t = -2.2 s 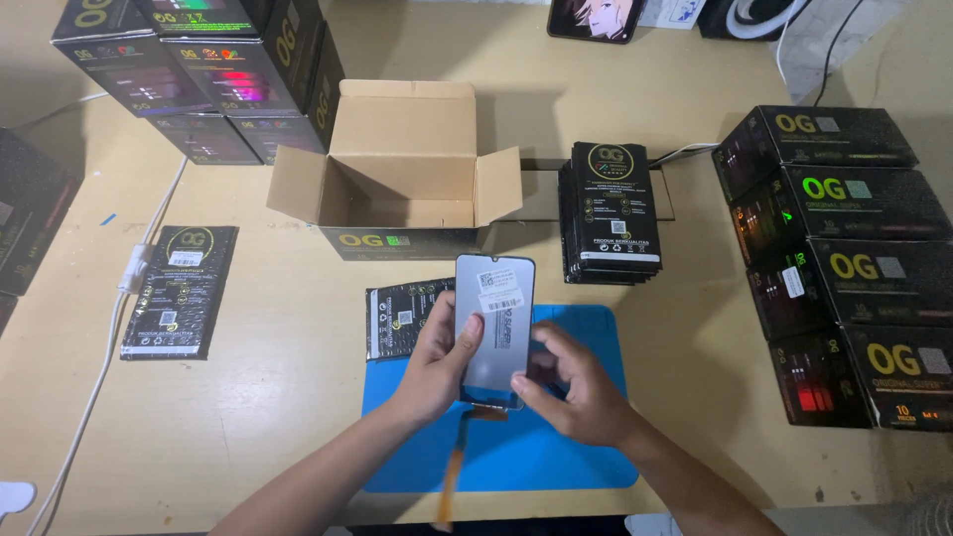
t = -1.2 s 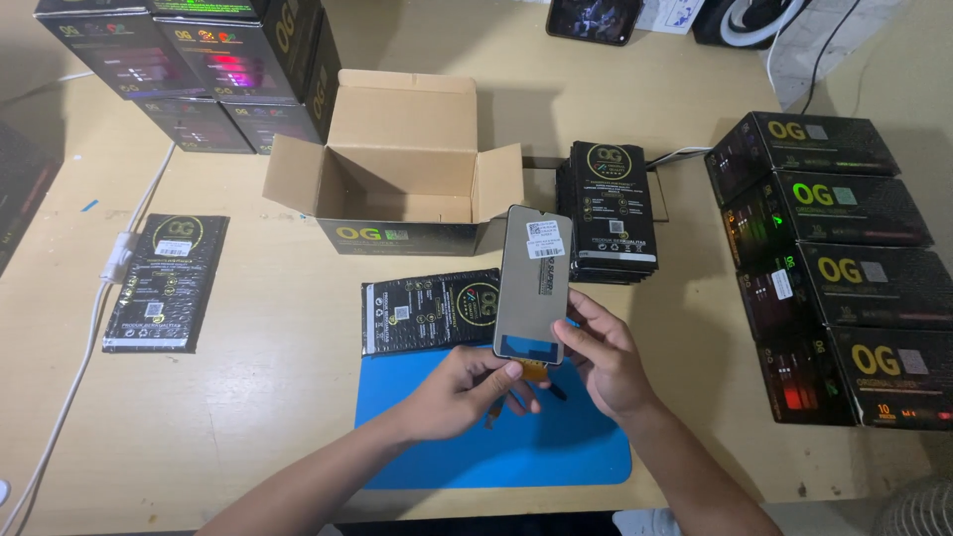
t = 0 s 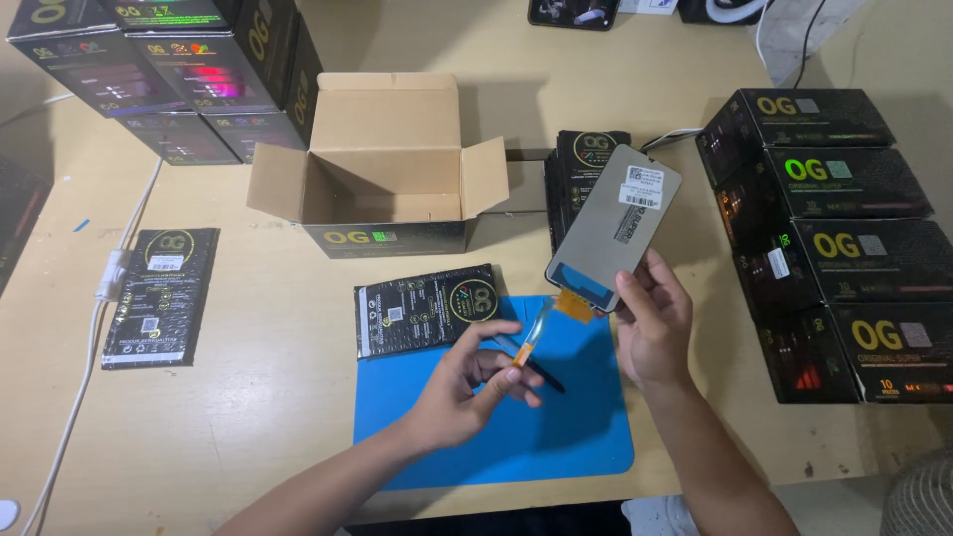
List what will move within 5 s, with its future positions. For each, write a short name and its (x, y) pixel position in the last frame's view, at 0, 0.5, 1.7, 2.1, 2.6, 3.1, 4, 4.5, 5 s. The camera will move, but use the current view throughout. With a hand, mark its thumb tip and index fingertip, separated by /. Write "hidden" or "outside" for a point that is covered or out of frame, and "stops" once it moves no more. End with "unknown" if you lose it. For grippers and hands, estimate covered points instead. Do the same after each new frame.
phone screen with orange flex cable: (614, 228) (597, 231) (526, 280) (491, 293) (482, 281) (494, 276) (519, 283) (468, 286) (451, 298)
black and silver pen: (536, 368) (536, 368) (536, 368) (536, 368) (536, 368) (536, 368) (536, 368) (536, 368) (511, 367)
left hand: (518, 374)/(522, 334) (531, 423)/(542, 408) (515, 355)/(517, 334) (427, 301)/(440, 290) (419, 275)/(435, 263) (438, 282)/(452, 275) (467, 309)/(430, 249) (447, 310)/(464, 287) (468, 317)/(453, 286)
right hand: (624, 277)/(628, 233) (609, 276)/(612, 235) (543, 322)/(535, 281) (525, 342)/(525, 308) (548, 309)/(538, 294) (566, 292)/(553, 278) (595, 279)/(577, 250) (529, 341)/(528, 274) (541, 375)/(538, 351)

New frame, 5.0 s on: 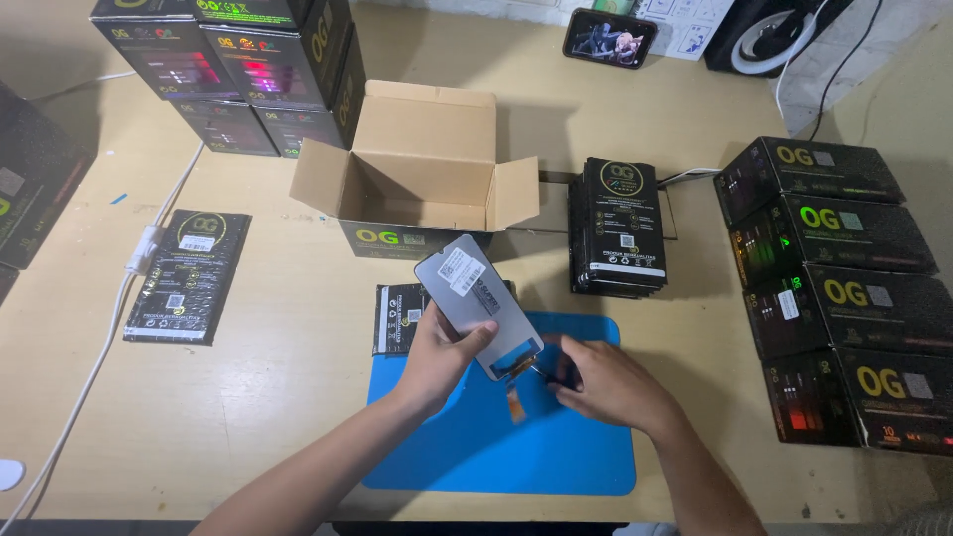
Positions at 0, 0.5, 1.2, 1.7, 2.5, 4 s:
phone screen with orange flex cable: (478, 307) (501, 349) (521, 363) stops
black and silver pen: (545, 375) (633, 338) (594, 335) (594, 324) (595, 324) (629, 315)
left hand: (494, 327)/(480, 296) (516, 363)/(511, 335) (536, 363)/(533, 348) (539, 367)/(534, 355) (538, 364)/(533, 357) (530, 370)/(526, 352)
right hand: (557, 391)/(555, 367) (599, 348)/(612, 347) (525, 327)/(547, 339) (532, 310)/(551, 331) (536, 309)/(554, 333) (564, 299)/(571, 332)

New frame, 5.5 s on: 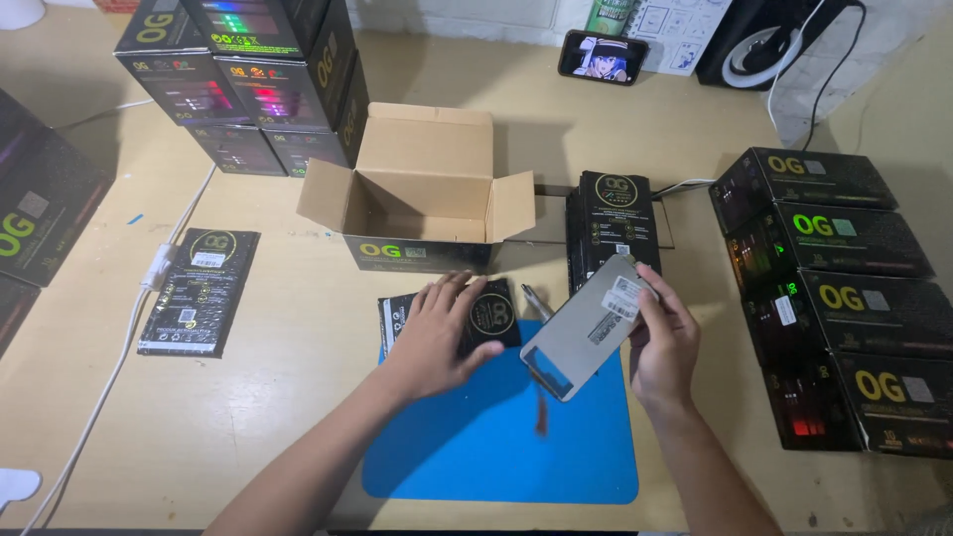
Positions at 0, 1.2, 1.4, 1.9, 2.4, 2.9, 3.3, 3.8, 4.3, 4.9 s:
phone screen with orange flex cable: (590, 326) (587, 292) (542, 307) hidden hidden hidden hidden hidden hidden hidden
black OG bubble pouch: (451, 317) (464, 331) (462, 333) (492, 333) (435, 226) (420, 237) (427, 244) (427, 244) (427, 244) (441, 243)
black OG bubble pouch: (618, 220) (618, 220) (618, 220) (618, 220) (618, 220) (618, 220) (640, 236) (508, 324) (508, 334) (509, 345)
left hand: (506, 346)/(484, 278) (515, 367)/(486, 269) (512, 364)/(491, 274) (489, 339)/(489, 280) (404, 222)/(442, 222) (450, 249)/(448, 223) (457, 258)/(453, 228) (496, 350)/(443, 257) (521, 376)/(488, 283) (434, 242)/(419, 247)
right hand: (643, 296)/(643, 269) (649, 298)/(666, 271) (582, 319)/(589, 285) (541, 353)/(533, 326) (656, 297)/(654, 271) (668, 266)/(681, 247) (664, 271)/(675, 256) (542, 368)/(543, 350) (549, 401)/(556, 347) (565, 355)/(566, 333)

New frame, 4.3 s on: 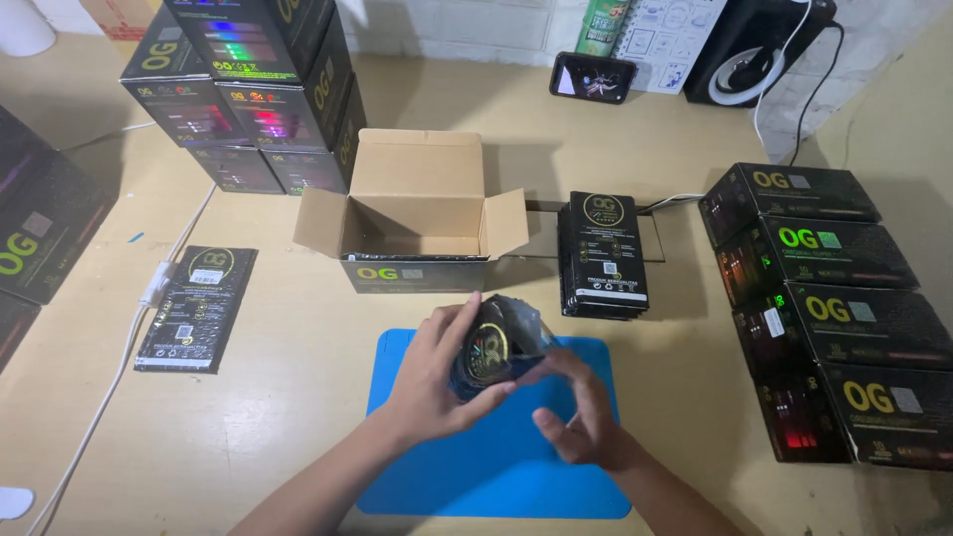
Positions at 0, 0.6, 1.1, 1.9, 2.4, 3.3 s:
black OG bubble pouch: (414, 258) (434, 256) (430, 249) (469, 285) (508, 263) (348, 276)
black OG bubble pouch: (497, 345) (500, 356) (503, 353) (502, 349) (483, 353) (480, 363)
open OG cardboard box: (414, 235) (414, 235) (415, 231) (442, 244) (486, 233) (485, 252)
left hand: (510, 387)/(478, 296) (428, 255)/(413, 261) (422, 247)/(420, 246) (464, 273)/(456, 275) (495, 241)/(493, 239) (318, 267)/(315, 247)
right hand: (539, 412)/(545, 358) (555, 366)/(556, 345) (558, 359)/(556, 341) (552, 344)/(550, 314) (525, 340)/(530, 318) (521, 350)/(524, 329)

